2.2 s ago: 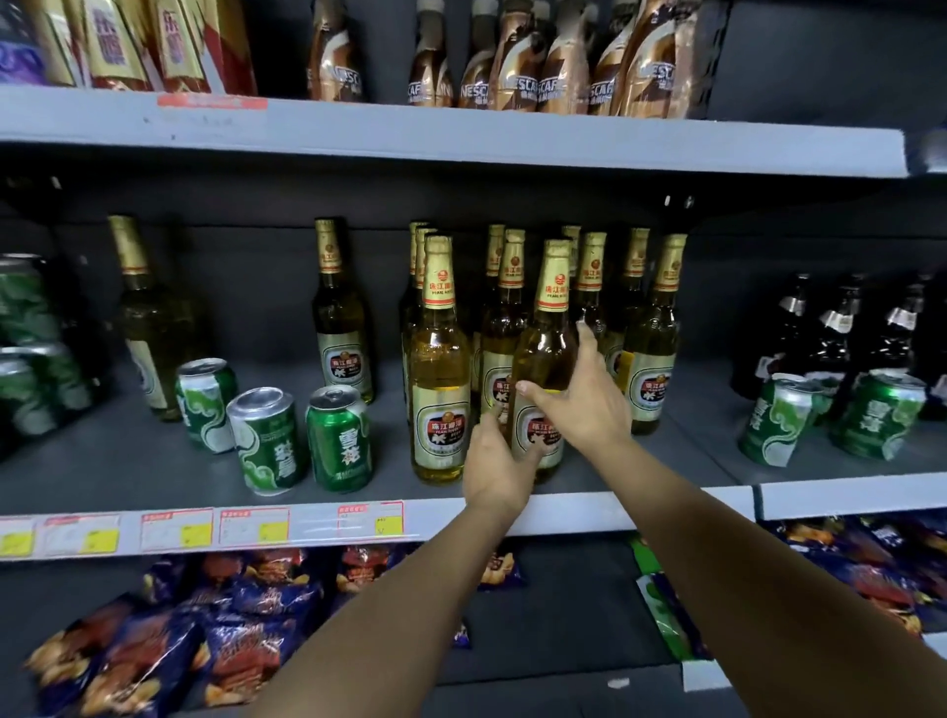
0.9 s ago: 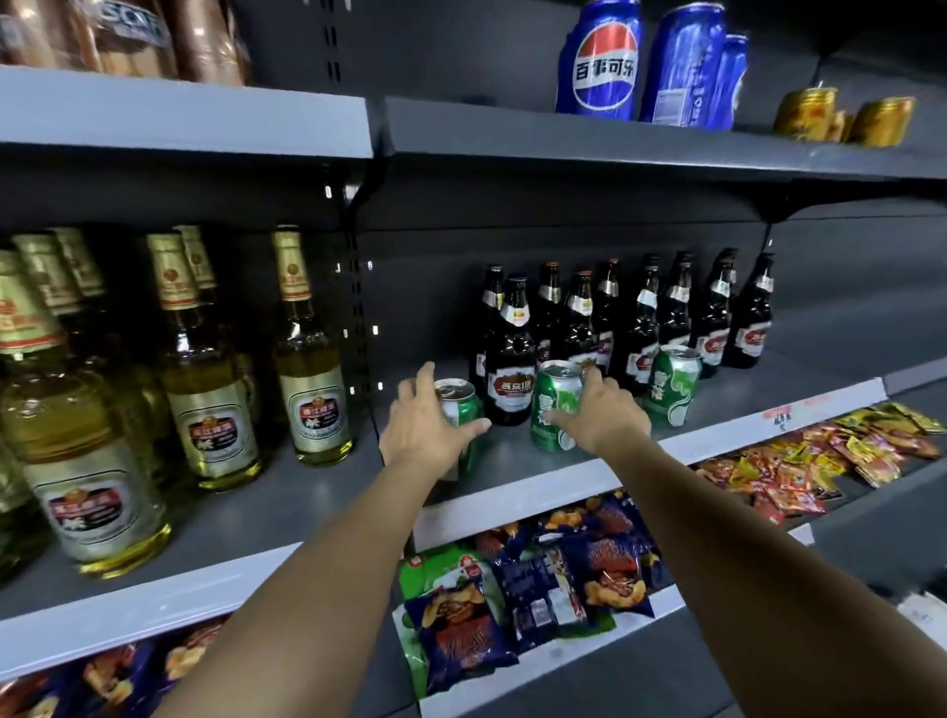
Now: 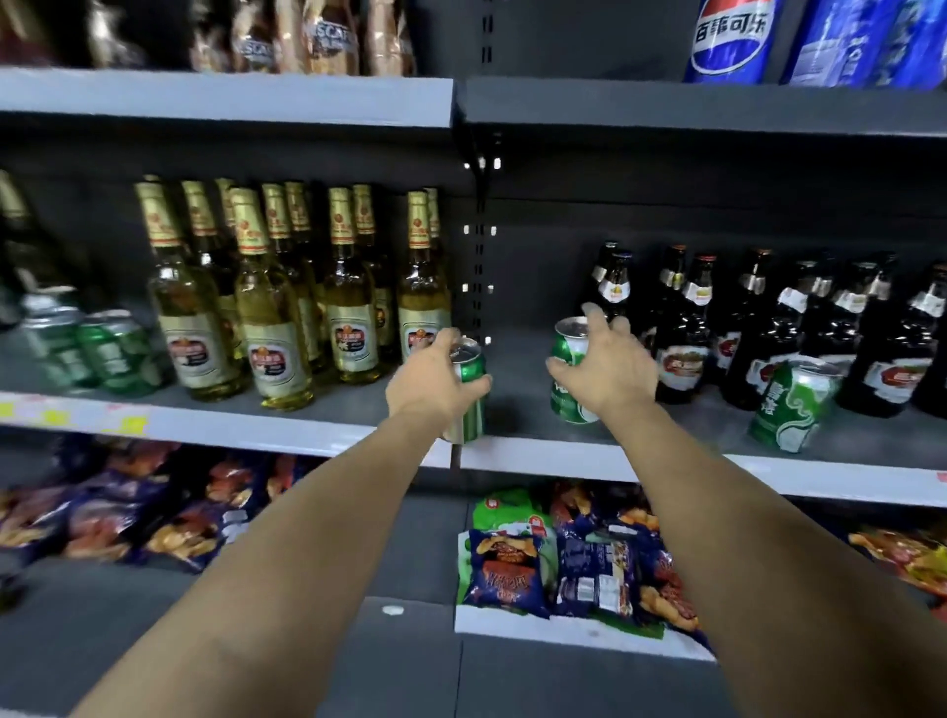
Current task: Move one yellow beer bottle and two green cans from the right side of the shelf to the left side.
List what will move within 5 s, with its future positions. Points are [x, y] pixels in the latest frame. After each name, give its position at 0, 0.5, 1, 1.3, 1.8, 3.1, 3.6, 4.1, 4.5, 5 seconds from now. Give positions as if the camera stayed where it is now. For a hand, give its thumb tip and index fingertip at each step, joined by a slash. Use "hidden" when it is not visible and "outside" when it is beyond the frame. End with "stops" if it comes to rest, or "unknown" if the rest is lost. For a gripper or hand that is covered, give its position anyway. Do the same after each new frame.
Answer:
green beer can: [465, 392] [140, 516] outside outside outside outside outside outside stops
green beer can: [573, 370] [246, 473] outside outside outside outside stops
left hand: [487, 373]/[460, 338] [164, 485]/[116, 446] outside outside outside outside outside outside outside outside
right hand: [550, 358]/[586, 309] [199, 471]/[234, 411] outside outside outside outside outside outside outside outside

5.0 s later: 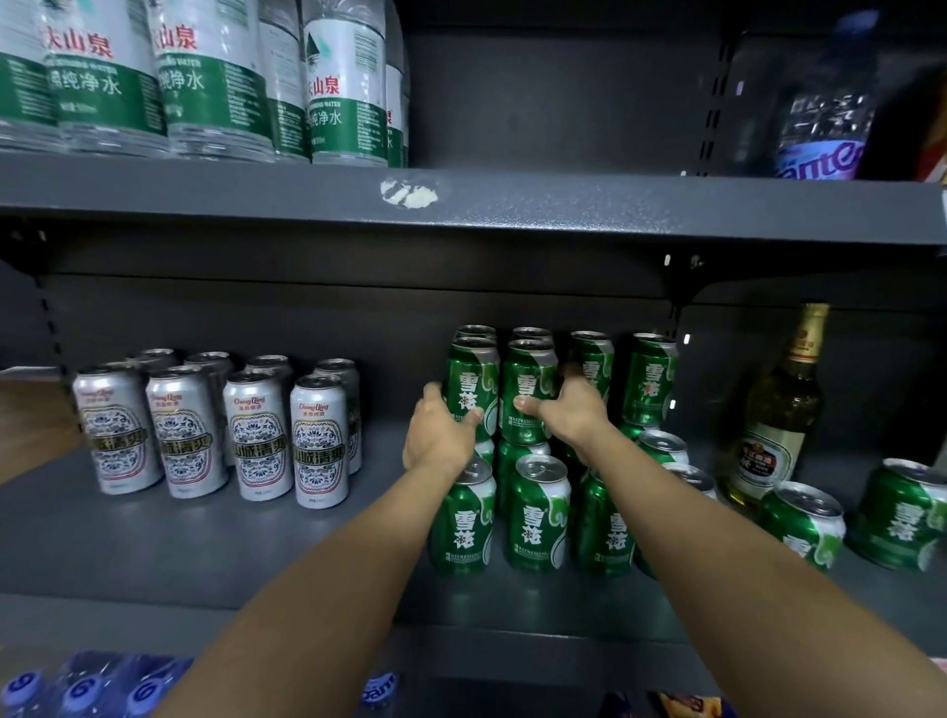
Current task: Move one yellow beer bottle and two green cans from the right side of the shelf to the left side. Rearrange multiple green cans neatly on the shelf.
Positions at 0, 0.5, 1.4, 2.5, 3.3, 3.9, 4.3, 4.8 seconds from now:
green beer can: [800, 527] [800, 527] [763, 411] [596, 394] stops
left hand: [476, 404]/[442, 385] [482, 395]/[442, 377] [694, 442]/[644, 385] [465, 377]/[425, 358] [540, 418]/[545, 411] [584, 429]/[584, 407] [683, 430]/[690, 414] [774, 461]/[775, 442]
right hand: [512, 398]/[552, 379] [626, 375]/[666, 385] [761, 389]/[822, 373] [571, 394]/[620, 359] [568, 389]/[624, 354] [574, 396]/[624, 378] [833, 416]/[873, 420] [881, 503]/outside

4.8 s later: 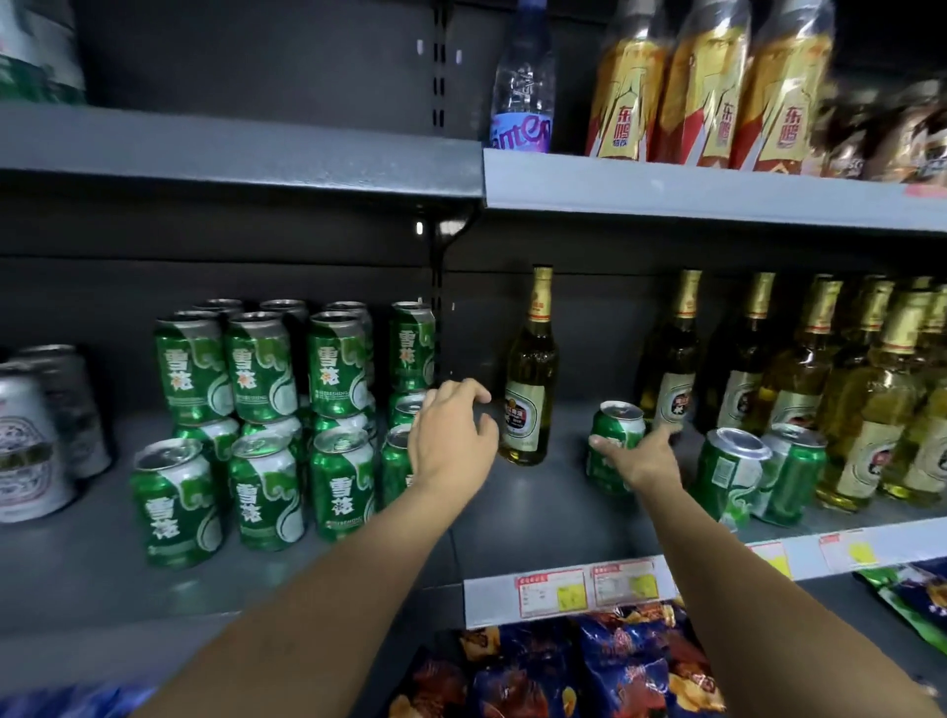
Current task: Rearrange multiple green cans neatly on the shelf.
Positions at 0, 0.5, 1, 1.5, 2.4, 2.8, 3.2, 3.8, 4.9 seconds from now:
green beer can: [614, 447] [598, 427] [439, 348] [415, 362] stops
green beer can: [729, 477] [729, 477] [729, 477] [729, 477] [729, 477] [729, 477] [720, 480] [520, 428] [209, 383]
left hand: [479, 412]/[486, 394] [413, 412]/[417, 398] [399, 419]/[402, 400] [400, 414]/[399, 425] [482, 409]/[482, 415] [675, 472]/[655, 438] [721, 513]/[671, 457] [520, 434]/[487, 420] [185, 370]/[178, 355]
right hand: [593, 439]/[656, 430] [569, 424]/[614, 428] [418, 349]/[463, 330] [396, 360]/[435, 358] [568, 378]/[591, 373] [796, 424]/[803, 428] [697, 462]/[722, 418] [540, 396]/[546, 425] [184, 413]/[229, 384]

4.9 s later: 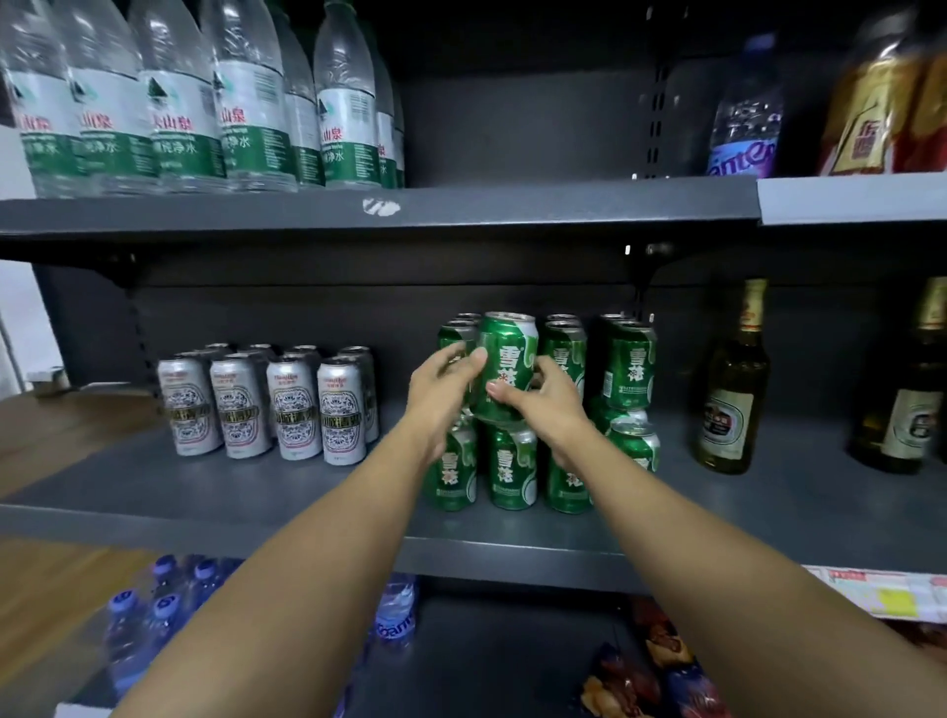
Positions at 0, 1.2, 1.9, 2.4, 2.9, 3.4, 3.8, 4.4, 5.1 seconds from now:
green beer can: [505, 367] [453, 381] stops
green beer can: outside outside outside outside outside outside outside outside [754, 441]
left hand: [488, 357]/[474, 349] [471, 459]/[446, 434] [464, 429]/[443, 404] [443, 416]/[405, 391] [632, 437]/[617, 420] outside/[939, 491] outside outside [803, 483]/[720, 434]
right hand: [485, 388]/[507, 370] [433, 396]/[468, 386] [431, 406]/[469, 388] [453, 380]/[492, 376] [704, 406]/[722, 417] outside outside outside [738, 438]/[740, 406]

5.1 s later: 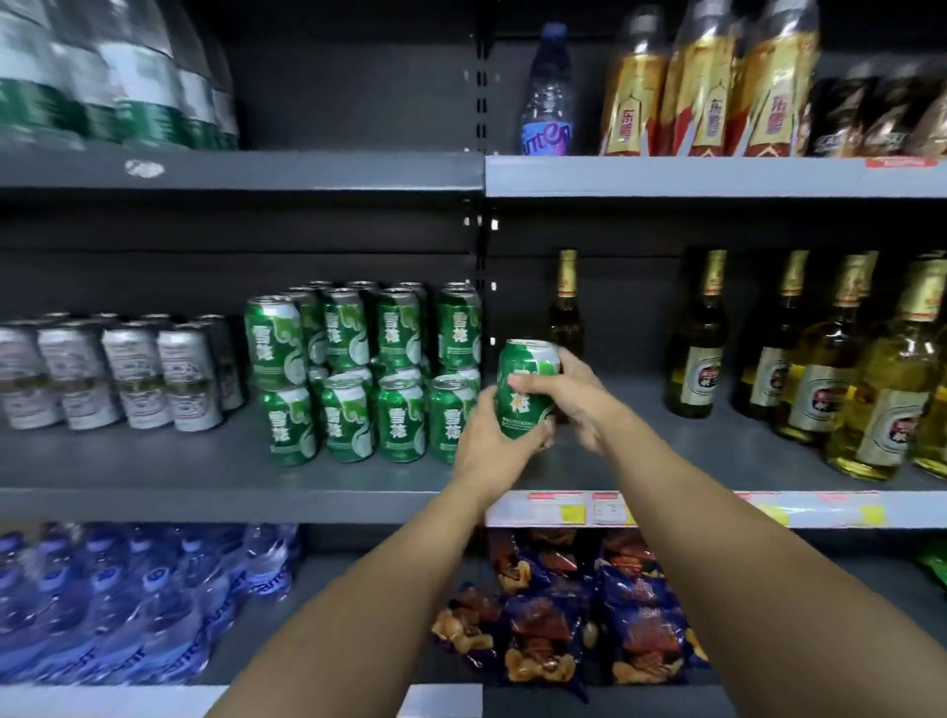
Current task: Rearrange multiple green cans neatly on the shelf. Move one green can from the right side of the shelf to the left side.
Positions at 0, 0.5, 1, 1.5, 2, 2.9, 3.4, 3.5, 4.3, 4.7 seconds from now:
green beer can: [525, 388] [372, 350] [349, 342] [342, 340] stops
left hand: [548, 419]/[502, 383] [385, 387]/[344, 342] [352, 432]/[312, 417] [352, 427]/[322, 415] [352, 431]/[325, 418] [404, 424]/[400, 417] [817, 566]/[785, 527] outside/[933, 586] outside outside
right hand: [503, 384]/[517, 359] [341, 357]/[393, 331] [329, 345]/[382, 317] [325, 344]/[373, 320] [327, 344]/[381, 317] [414, 369]/[457, 357] [888, 568]/outside outside outside outside

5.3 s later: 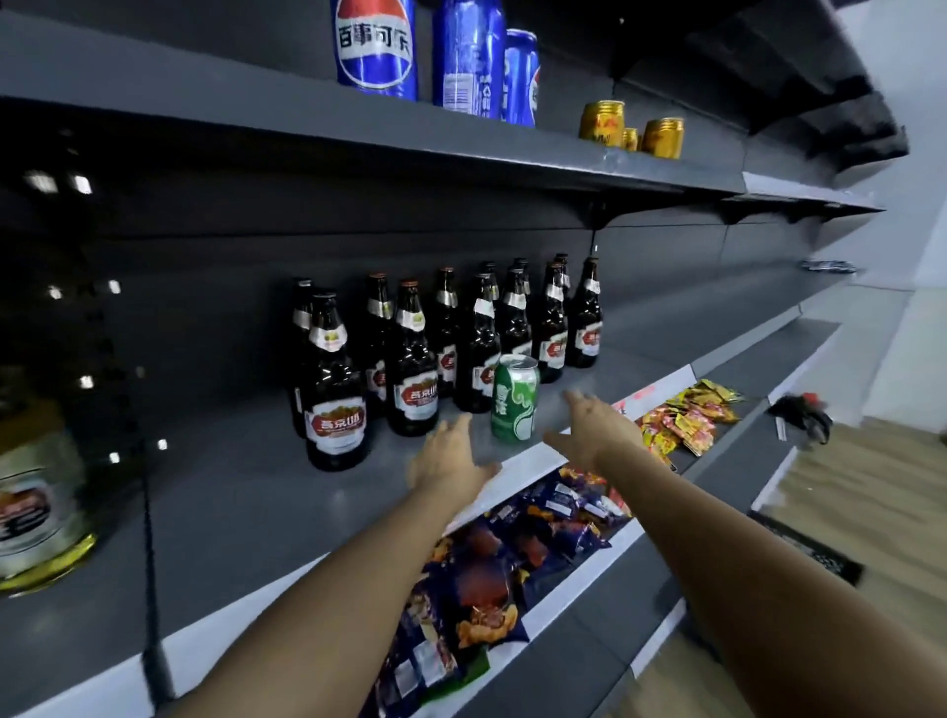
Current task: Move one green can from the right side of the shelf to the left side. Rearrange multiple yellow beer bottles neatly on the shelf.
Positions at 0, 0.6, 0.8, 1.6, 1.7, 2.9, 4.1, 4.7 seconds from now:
green beer can: [515, 398] [508, 390] [485, 386] hidden hidden hidden hidden hidden
left hand: [502, 460]/[471, 412] [529, 419]/[490, 391] [513, 413]/[461, 384] unknown
right hand: [535, 424]/[564, 390] [495, 378]/[516, 351] [473, 376]/[492, 345] unknown

